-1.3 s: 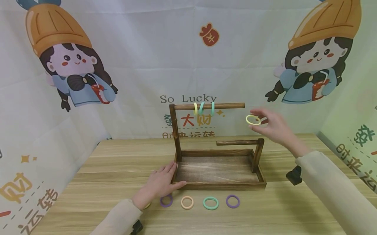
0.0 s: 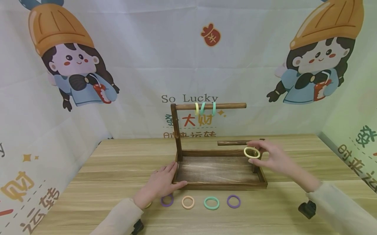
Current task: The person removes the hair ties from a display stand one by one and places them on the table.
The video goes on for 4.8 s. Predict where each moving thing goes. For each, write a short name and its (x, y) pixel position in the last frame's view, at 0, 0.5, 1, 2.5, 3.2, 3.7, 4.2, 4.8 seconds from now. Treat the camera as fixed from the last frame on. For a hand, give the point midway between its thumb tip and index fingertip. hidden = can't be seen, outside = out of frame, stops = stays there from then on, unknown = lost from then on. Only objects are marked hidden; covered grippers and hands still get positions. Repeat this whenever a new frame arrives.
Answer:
yellow hair tie: (252, 153) (251, 170) (252, 184) (254, 201) stops
right hand: (239, 151) (239, 167) (239, 179) (241, 195) (241, 176) (243, 149) (239, 123) (227, 104)

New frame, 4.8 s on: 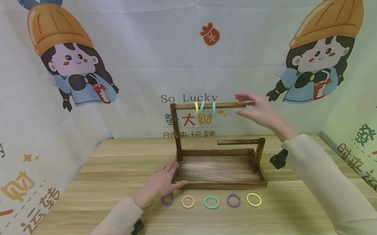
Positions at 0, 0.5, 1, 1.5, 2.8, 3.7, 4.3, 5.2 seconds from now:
mint green hair tie: (214, 108) (214, 108) (214, 108) (213, 108) (221, 107) (225, 106) (229, 106) (229, 107)
right hand: (227, 104) (215, 104) (208, 106) (205, 108) (213, 108) (215, 109) (220, 108) (222, 106)

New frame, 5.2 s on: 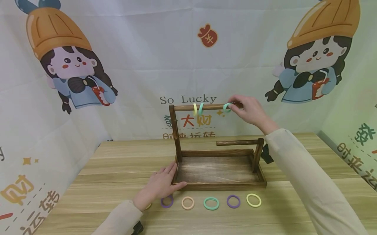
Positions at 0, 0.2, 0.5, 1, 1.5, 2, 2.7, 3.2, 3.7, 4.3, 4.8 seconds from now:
mint green hair tie: (227, 108) (228, 107) (229, 106) (239, 104) (250, 104) (256, 109) (265, 121) (267, 132) (270, 145) (272, 167) (272, 184)
right hand: (221, 107) (221, 106) (224, 104) (232, 101) (242, 100) (248, 104) (255, 115) (257, 125) (259, 137) (261, 156) (261, 172)

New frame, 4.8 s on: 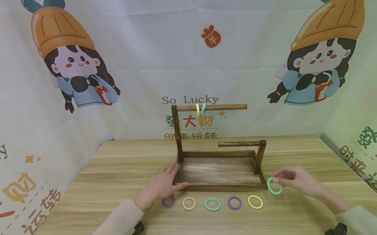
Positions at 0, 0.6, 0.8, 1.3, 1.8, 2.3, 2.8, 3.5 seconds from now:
mint green hair tie: (274, 186) (275, 198) stops
right hand: (263, 174) (264, 186) (264, 188) (265, 166) (263, 135) (250, 125) (235, 112) (214, 106)

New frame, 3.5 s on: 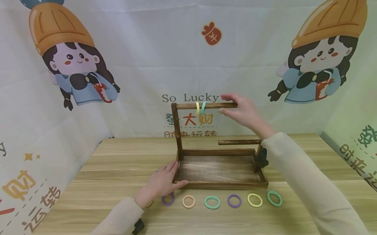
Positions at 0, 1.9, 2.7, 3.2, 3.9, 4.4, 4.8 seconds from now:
mint green hair tie: (203, 108) (204, 108) (206, 106) (210, 106) (220, 105) (228, 106) (235, 106)
right hand: (214, 104) (195, 107) (199, 108) (202, 107) (211, 107) (218, 107) (226, 107)

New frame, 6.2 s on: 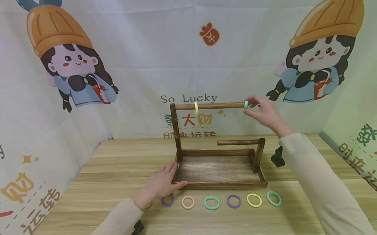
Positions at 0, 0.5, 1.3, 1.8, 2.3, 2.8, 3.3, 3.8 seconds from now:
mint green hair tie: (246, 106) (251, 106) (268, 114) (275, 128) (281, 145) (285, 163) (288, 179) (290, 188)
right hand: (235, 107) (240, 106) (256, 112) (263, 125) (268, 141) (272, 158) (276, 171) (277, 181)

